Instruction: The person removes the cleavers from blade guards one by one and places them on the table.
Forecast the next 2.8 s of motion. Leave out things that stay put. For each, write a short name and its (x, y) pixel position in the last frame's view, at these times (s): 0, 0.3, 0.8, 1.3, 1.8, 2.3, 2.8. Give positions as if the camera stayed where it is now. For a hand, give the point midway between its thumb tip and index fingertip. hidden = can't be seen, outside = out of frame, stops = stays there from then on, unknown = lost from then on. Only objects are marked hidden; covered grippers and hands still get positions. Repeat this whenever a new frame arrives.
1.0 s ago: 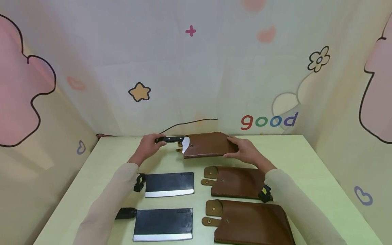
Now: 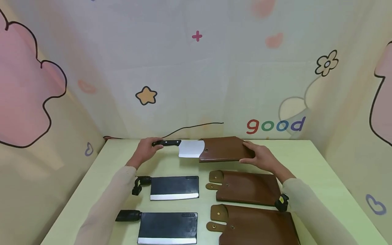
silver cleaver with black riveted handle: (183, 147) (181, 147) (179, 148) (172, 148) (168, 153) (167, 157) (167, 159)
brown leather blade guard: (225, 149) (227, 149) (231, 150) (238, 149) (240, 152) (241, 154) (241, 156)
left hand: (168, 141) (165, 142) (163, 142) (154, 143) (151, 146) (151, 150) (150, 154)
right hand: (241, 149) (243, 150) (247, 149) (253, 149) (255, 151) (256, 154) (255, 156)

